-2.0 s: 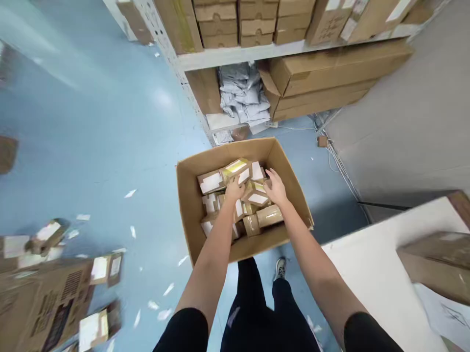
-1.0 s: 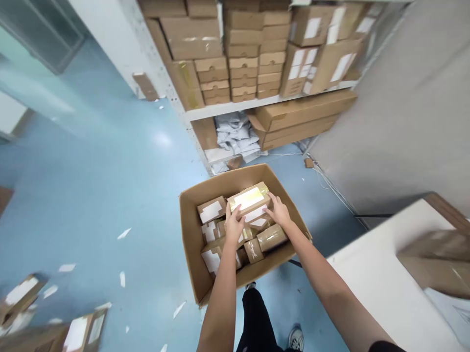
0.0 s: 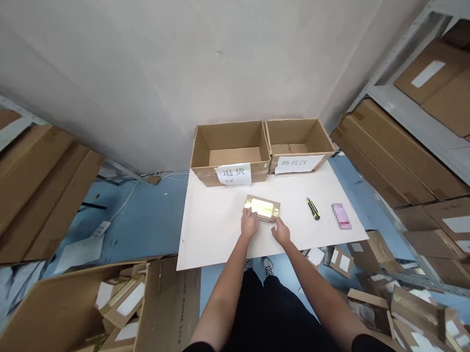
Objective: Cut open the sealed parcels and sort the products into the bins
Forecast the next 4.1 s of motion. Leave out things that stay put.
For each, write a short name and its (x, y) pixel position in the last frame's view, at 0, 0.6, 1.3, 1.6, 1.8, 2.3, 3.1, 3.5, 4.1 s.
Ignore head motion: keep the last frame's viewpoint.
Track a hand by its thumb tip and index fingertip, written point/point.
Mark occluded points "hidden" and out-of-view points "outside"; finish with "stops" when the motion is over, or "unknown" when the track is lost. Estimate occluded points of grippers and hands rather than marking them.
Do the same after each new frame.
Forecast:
small taped cardboard parcel: (262, 209) (267, 203) (271, 208) (273, 209) (273, 209) (270, 210) stops
black and yellow utility knife: (313, 208) (313, 208) (307, 204) (299, 200) (293, 202) (272, 202) (274, 209) (293, 228) (285, 201)
left hand: (256, 220)/(257, 211) (263, 212)/(256, 194) (267, 218)/(260, 200) (270, 219)/(262, 201) (271, 219)/(263, 201) (271, 220)/(264, 199) (270, 220)/(264, 199) (270, 218)/(265, 199) (274, 219)/(261, 210)
right hand: (274, 227)/(271, 217) (276, 217)/(276, 206) (308, 206)/(308, 205) (304, 202)/(302, 205) (299, 204)/(298, 208) (273, 207)/(269, 197) (277, 215)/(274, 206) (298, 233)/(291, 223) (280, 210)/(286, 202)

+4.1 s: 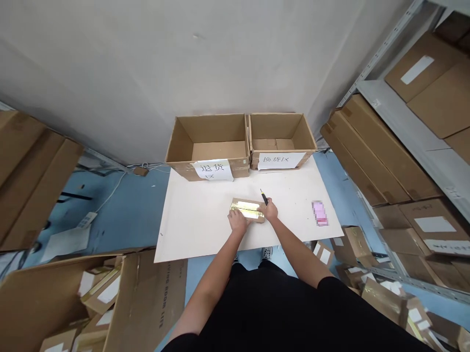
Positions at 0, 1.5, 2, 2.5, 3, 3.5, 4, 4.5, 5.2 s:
small taped cardboard parcel: (248, 210) (248, 207) (252, 208) (246, 212) (246, 211) (246, 212) (246, 211) (250, 208) (232, 205)
black and yellow utility knife: (265, 199) (267, 207) (266, 202) (266, 186) (272, 215) (272, 215) (276, 217) (264, 213) (247, 207)
left hand: (252, 218)/(240, 208) (252, 213)/(243, 199) (244, 218)/(257, 207) (256, 220)/(247, 207) (252, 220)/(247, 206) (253, 220)/(249, 206) (252, 215)/(247, 204) (252, 221)/(250, 209) (236, 220)/(231, 207)
right hand: (259, 209)/(266, 200) (258, 210)/(265, 209) (258, 209)/(267, 205) (265, 188)/(265, 189) (267, 211)/(270, 215) (267, 211)/(270, 215) (269, 215)/(273, 218) unknown

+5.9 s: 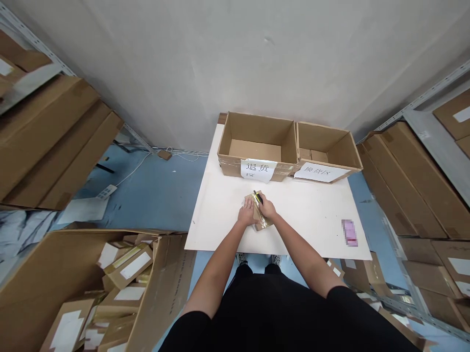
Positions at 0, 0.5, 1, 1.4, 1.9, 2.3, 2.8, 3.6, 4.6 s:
small taped cardboard parcel: (258, 210) (256, 212) (259, 211) (269, 210) (287, 210) (288, 208) (288, 209) (287, 208) (297, 214)
black and yellow utility knife: (258, 200) (258, 206) (274, 231) (290, 208) (313, 218) (311, 220) (319, 229) (313, 228) (310, 201)
left hand: (260, 223)/(254, 201) (258, 223)/(254, 201) (256, 222)/(254, 201) (275, 221)/(262, 207) (288, 219)/(285, 211) (289, 217)/(285, 207) (289, 217)/(286, 207) (289, 216)/(285, 205) (285, 221)/(291, 212)
right hand: (259, 203)/(259, 195) (258, 210)/(258, 201) (272, 235)/(271, 227) (280, 212)/(290, 207) (314, 212)/(312, 214) (312, 215)/(309, 217) (318, 223)/(318, 226) (312, 222)/(311, 224) (305, 202)/(309, 202)

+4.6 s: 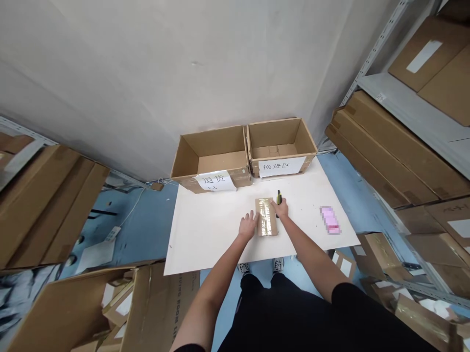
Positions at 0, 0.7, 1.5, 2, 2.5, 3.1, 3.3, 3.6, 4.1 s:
small taped cardboard parcel: (266, 216) (258, 217) (259, 215) (259, 217) (251, 220) (240, 224) (236, 225) (236, 226) (233, 228)
black and yellow utility knife: (279, 199) (278, 202) (290, 237) (295, 214) (302, 217) stops
left hand: (254, 227)/(259, 215) (263, 227)/(261, 215) (264, 224)/(261, 213) (259, 221)/(259, 214) (248, 223)/(239, 218) (232, 223)/(232, 226) (225, 224)/(225, 216) (231, 233)/(234, 232) (233, 250)/(236, 242)
right hand: (271, 202)/(277, 201) (272, 207)/(279, 203) (285, 227)/(288, 233) (296, 217)/(298, 215) (257, 217)/(262, 214) (245, 216)/(254, 209) (241, 222)/(251, 212) (252, 223)/(256, 214) (242, 226)/(236, 217)

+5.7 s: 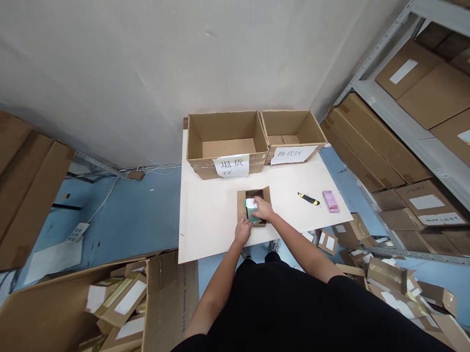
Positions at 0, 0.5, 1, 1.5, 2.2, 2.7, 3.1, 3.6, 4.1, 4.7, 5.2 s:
small taped cardboard parcel: (253, 207) (237, 205) (229, 207) stops
green and white product box: (252, 209) (262, 190) (268, 198) (270, 197) (269, 200) (268, 201) (270, 203) (287, 208) (287, 208) (287, 208) (271, 205)
pink bottle with silver cap: hidden hidden hidden hidden (268, 199) (267, 200) (281, 183) (282, 173) (285, 168) (285, 173) (273, 190)
left hand: (250, 224)/(254, 226) (234, 224)/(238, 225) (243, 217)/(247, 210) (268, 199)/(267, 194) (267, 201)/(268, 193) (268, 210)/(267, 194) (274, 208)/(260, 186) (292, 172)/(267, 145) (296, 162)/(266, 133) (294, 168)/(279, 147) (275, 186)/(268, 173)
right hand: (253, 212)/(252, 203) (267, 193)/(267, 176) (275, 202)/(265, 192) (275, 201)/(271, 192) (275, 198)/(272, 191) (268, 206)/(269, 200) (282, 179)/(287, 171) (285, 187)/(279, 160) (284, 191)/(292, 155) (280, 193)/(290, 163) (273, 199)/(273, 200)

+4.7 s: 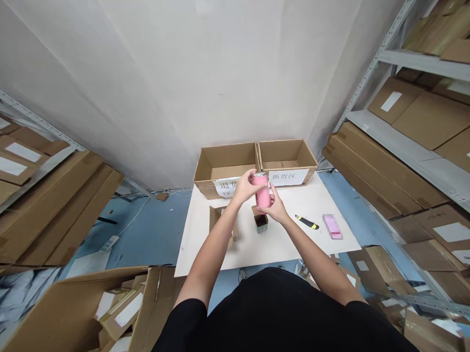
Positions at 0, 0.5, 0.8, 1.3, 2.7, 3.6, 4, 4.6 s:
green and white product box: (261, 219) (262, 224) (262, 224) (259, 219) (261, 215) (269, 161) (264, 159) hidden
pink bottle with silver cap: (261, 191) (259, 208) (260, 213) (259, 218) hidden hidden hidden hidden
left hand: (266, 186)/(256, 169) (261, 204)/(256, 193) (263, 215)/(257, 204) (256, 218)/(256, 213) (260, 219)/(258, 210) (262, 158)/(259, 150) (231, 195)/(231, 187) (225, 245)/(227, 246)
right hand: (257, 208)/(270, 183) (264, 218)/(266, 219) (264, 216)/(264, 224) (263, 218)/(262, 220) (263, 218)/(266, 213) (276, 161)/(275, 155) (249, 188)/(245, 179) (235, 247)/(233, 241)

